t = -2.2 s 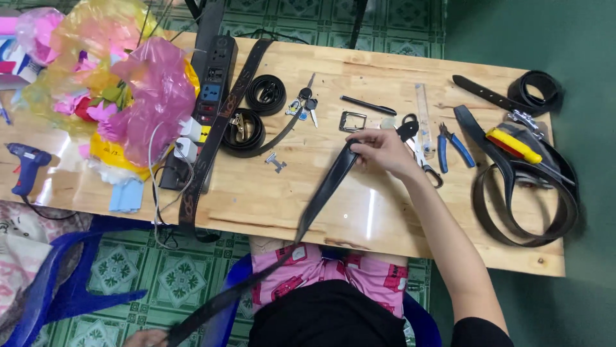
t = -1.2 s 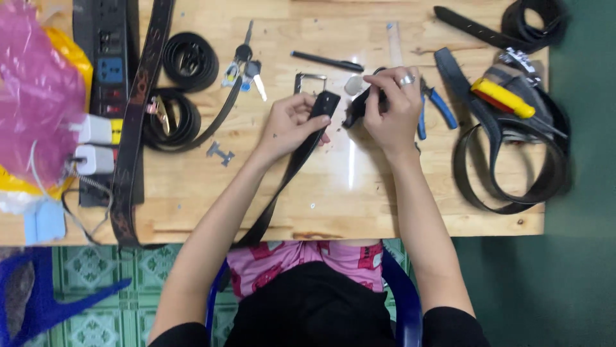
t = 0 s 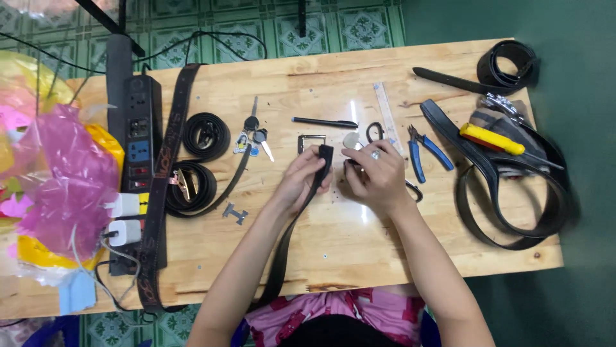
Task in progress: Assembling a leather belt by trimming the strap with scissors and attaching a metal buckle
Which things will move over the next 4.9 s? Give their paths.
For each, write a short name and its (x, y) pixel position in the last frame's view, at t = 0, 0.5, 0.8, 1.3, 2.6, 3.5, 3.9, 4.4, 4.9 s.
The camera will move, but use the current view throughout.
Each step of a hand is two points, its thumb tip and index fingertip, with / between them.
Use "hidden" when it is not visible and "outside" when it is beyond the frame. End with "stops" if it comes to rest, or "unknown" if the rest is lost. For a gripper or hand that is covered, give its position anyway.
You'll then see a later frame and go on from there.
long black leather belt strap: (288, 231) (283, 230) (284, 233) (283, 235) (286, 237) (278, 244) (280, 244) (281, 241) (278, 236)
black-handled scissors: (390, 159) (390, 159) (390, 159) (390, 159) (390, 159) (385, 167) (388, 169) (413, 120) (414, 136)
short black leather end piece with loop: (354, 170) (347, 174) (347, 180) (346, 180) (348, 168) (354, 183) stops
left hand: (323, 161)/(326, 155) (322, 170)/(327, 158) (322, 175)/(325, 163) (325, 173)/(333, 158) (330, 173)/(331, 157) (318, 175)/(316, 165) (317, 174)/(317, 166) (325, 170)/(325, 159) (323, 174)/(319, 162)
right hand: (347, 160)/(344, 156) (331, 168)/(332, 169) (328, 177)/(327, 173) (328, 176)/(330, 173) (343, 162)/(341, 150) (399, 207)/(399, 196) (403, 199)/(402, 191) (384, 158)/(395, 147) (369, 157)/(384, 144)

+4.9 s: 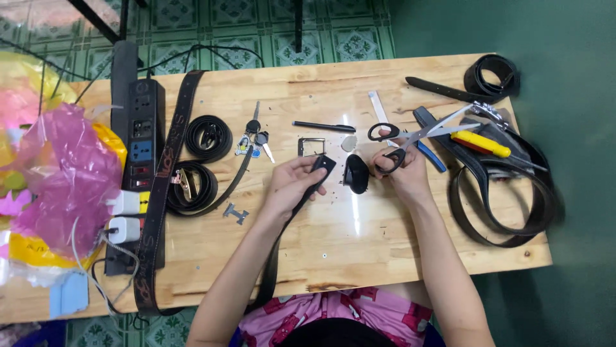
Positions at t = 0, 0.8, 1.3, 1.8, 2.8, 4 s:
long black leather belt strap: (282, 233) (298, 246) (229, 339) outside (345, 164) (312, 148)
black-handled scissors: (412, 138) (396, 137) (380, 143) (373, 147) (406, 140) (350, 158)
left hand: (327, 172)/(322, 161) (325, 161)/(318, 155) outside/(97, 338) outside (358, 162)/(357, 156) (314, 142)/(318, 146)
right hand: (371, 156)/(384, 145) (367, 163)/(369, 155) (361, 169)/(365, 168) (356, 168)/(363, 168) (363, 161)/(380, 160) (354, 177)/(360, 187)

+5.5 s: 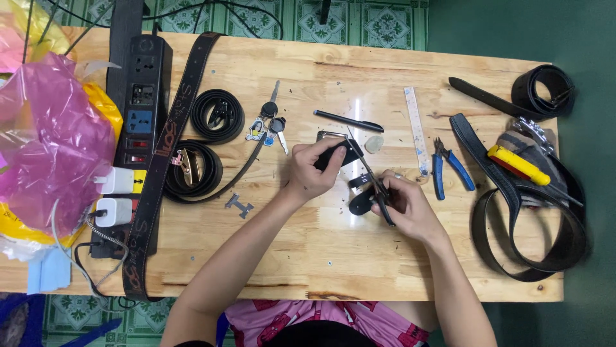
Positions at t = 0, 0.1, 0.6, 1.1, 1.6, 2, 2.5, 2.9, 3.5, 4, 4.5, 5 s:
long black leather belt strap: (334, 155) (334, 155) (335, 158) (338, 158) (345, 162) (347, 164) (344, 162) (348, 167) stops
left hand: (343, 146)/(349, 146) (343, 146)/(349, 146) (344, 148)/(355, 147) (345, 147)/(353, 154) (353, 153)/(356, 164) (357, 155)/(358, 167) (352, 154)/(355, 163) (361, 160)/(357, 166) (359, 160)/(361, 162) (362, 162)/(362, 165) (366, 166)/(362, 171) (363, 161)/(362, 170)
right hand: (369, 205)/(381, 204) (368, 206)/(381, 203) (367, 209)/(383, 203) (366, 208)/(386, 203) (372, 210)/(391, 203) (366, 211)/(387, 203) (370, 206)/(389, 204) (370, 209)/(389, 200) (372, 207)/(390, 204) (371, 208)/(389, 205) (372, 210)/(390, 204) (371, 207)/(392, 211)

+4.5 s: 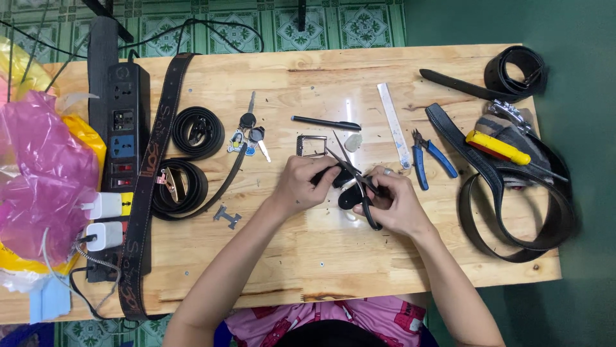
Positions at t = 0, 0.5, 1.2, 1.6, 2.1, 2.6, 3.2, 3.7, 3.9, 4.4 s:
long black leather belt strap: (326, 173) (324, 171) (315, 156) (318, 161) (319, 162) (320, 161) (324, 168) (322, 165) (321, 166) (322, 170)
left hand: (339, 165)/(337, 171) (336, 161)/(337, 170) (324, 152)/(328, 157) (331, 155)/(335, 156) (332, 156)/(337, 157) (331, 155)/(334, 161) (340, 161)/(345, 167) (333, 158)/(336, 164) (335, 159)/(338, 165) (339, 164)/(343, 167)

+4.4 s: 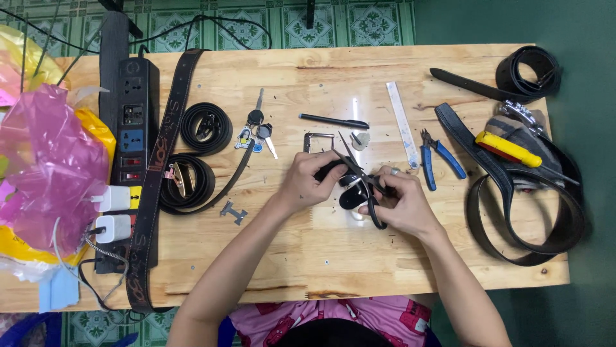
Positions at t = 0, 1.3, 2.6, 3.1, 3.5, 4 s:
long black leather belt strap: (329, 169) (332, 173) (281, 215) stops
left hand: (347, 163)/(350, 166) (348, 169)/(347, 171) (340, 157)/(337, 164) stops
right hand: (356, 208)/(377, 201) (357, 209)/(376, 202) (362, 223)/(359, 217) (364, 227)/(356, 213) stops

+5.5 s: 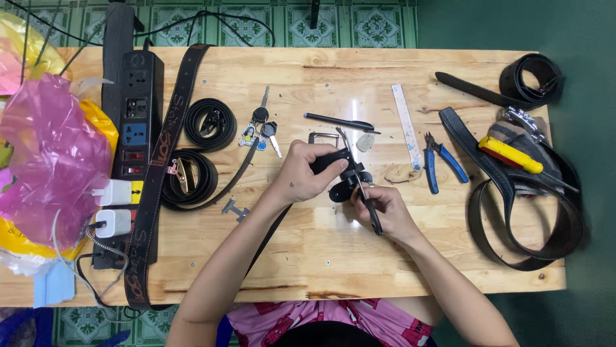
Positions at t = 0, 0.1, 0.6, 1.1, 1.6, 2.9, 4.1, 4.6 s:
black-handled scissors: (359, 180) (359, 179) (361, 182) (359, 180) (360, 179) (373, 180) (375, 177) (363, 179)
right hand: (353, 212)/(360, 213) (354, 210)/(361, 213) (355, 210)/(359, 211) (352, 209)/(358, 216) (354, 204)/(361, 212) (358, 206)/(365, 204) (381, 204)/(370, 203) (365, 214)/(365, 209)

